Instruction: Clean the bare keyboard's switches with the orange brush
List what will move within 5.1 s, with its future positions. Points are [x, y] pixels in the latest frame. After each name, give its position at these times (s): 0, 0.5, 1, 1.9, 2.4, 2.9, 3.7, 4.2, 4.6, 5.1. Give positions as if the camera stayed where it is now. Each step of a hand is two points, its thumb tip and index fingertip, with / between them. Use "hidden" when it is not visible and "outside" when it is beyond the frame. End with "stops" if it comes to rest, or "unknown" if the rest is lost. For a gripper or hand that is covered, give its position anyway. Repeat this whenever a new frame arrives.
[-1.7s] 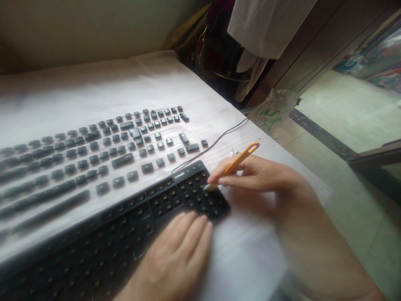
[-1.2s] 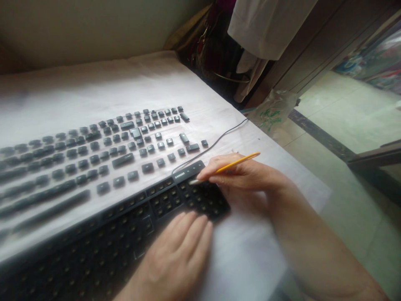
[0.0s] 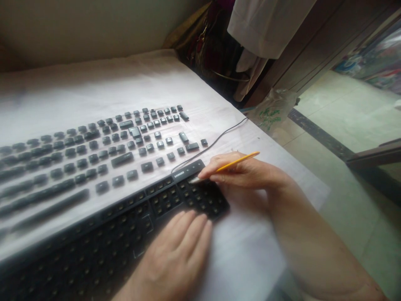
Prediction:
orange cleaning brush: [226, 166] [234, 153] [222, 162] [228, 165] [225, 169] [232, 174] [224, 158] [215, 170] [214, 174] [216, 174]
right hand: [210, 179]/[198, 180] [211, 172]/[202, 169] [204, 178]/[198, 177] [209, 182]/[204, 184] [212, 183]/[202, 189] [218, 190]/[208, 194] [204, 173]/[200, 174] [197, 179]/[194, 183] [201, 186]/[199, 191] [202, 187]/[199, 191]

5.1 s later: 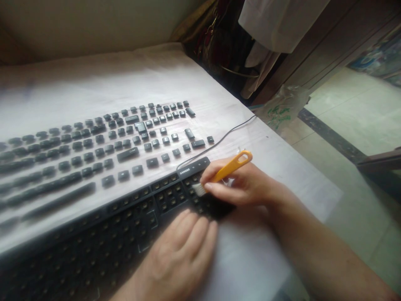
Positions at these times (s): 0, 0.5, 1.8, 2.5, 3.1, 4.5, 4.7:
orange cleaning brush: [224, 172] [227, 177] [221, 185] [250, 174] [236, 212] [254, 235] [261, 229]
left hand: [202, 245]/[215, 228] [198, 245]/[210, 233] [199, 247]/[210, 234] [191, 260]/[208, 241] [185, 265]/[200, 245] [188, 274]/[199, 247] [187, 272]/[199, 248]
right hand: [209, 185]/[206, 189] [214, 192]/[211, 199] [205, 202]/[201, 206] [222, 181]/[217, 174] [221, 211]/[211, 210] [233, 232]/[226, 237] [239, 225]/[233, 233]

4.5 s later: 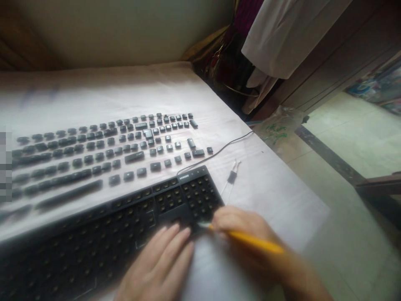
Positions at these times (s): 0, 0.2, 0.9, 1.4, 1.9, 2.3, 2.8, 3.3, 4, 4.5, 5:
orange cleaning brush: [241, 237] [247, 233] [237, 216] [252, 201] [243, 200] [265, 205] [249, 203] [268, 207] [244, 197] [256, 206] [254, 223]
left hand: [179, 272]/[191, 250] [178, 271]/[192, 250] [176, 276]/[191, 255] [178, 264]/[191, 249] [176, 264]/[190, 249] [179, 264]/[192, 250] stops
right hand: [223, 233]/[216, 239] [229, 228]/[223, 235] [221, 216]/[216, 220] [233, 202]/[227, 201] [227, 204]/[225, 204] [241, 198]/[235, 198] [236, 199]/[228, 205] [246, 198]/[236, 205] [234, 196]/[233, 213] [240, 202]/[231, 212] [240, 216]/[233, 221]

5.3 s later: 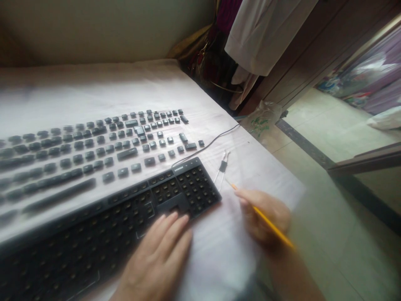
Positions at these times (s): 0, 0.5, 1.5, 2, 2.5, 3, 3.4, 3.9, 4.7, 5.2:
orange cleaning brush: [261, 215] [249, 204] [239, 209] [234, 206] [241, 153] [218, 165] [219, 166] [224, 162] [229, 163] [232, 165]
right hand: [241, 199]/[233, 198] [234, 194]/[226, 194] [227, 196]/[220, 192] [224, 197]/[215, 195] [237, 148]/[223, 161] [211, 159]/[202, 174] [211, 161]/[205, 178] [216, 160]/[206, 169] [219, 161]/[209, 168] [222, 161]/[217, 178]

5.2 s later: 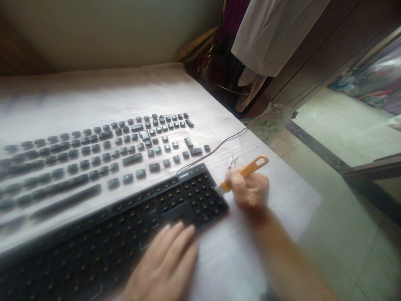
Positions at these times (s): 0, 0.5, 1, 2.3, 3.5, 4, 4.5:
orange cleaning brush: [242, 174] [219, 189] [220, 196] [235, 186] [211, 189] [228, 189] [231, 169]
left hand: [187, 262]/[197, 248] [187, 261]/[197, 248] [186, 263]/[197, 249] [185, 271]/[196, 254] [147, 286]/[169, 271] stops
right hand: [231, 170]/[225, 187] [206, 189]/[201, 194] [208, 196]/[209, 209] [225, 175]/[221, 190] [200, 181]/[219, 197] [203, 183]/[223, 199] [214, 160]/[227, 179]

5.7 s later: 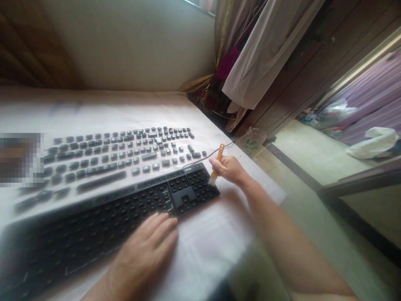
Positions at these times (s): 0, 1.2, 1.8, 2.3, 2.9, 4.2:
orange cleaning brush: [217, 166] [228, 157] [223, 169] [222, 169] [222, 180] [215, 176]
right hand: [209, 160]/[218, 174] [218, 153]/[220, 168] [217, 169]/[213, 168] [218, 170]/[212, 166] [215, 177]/[208, 174] [214, 173]/[208, 175]

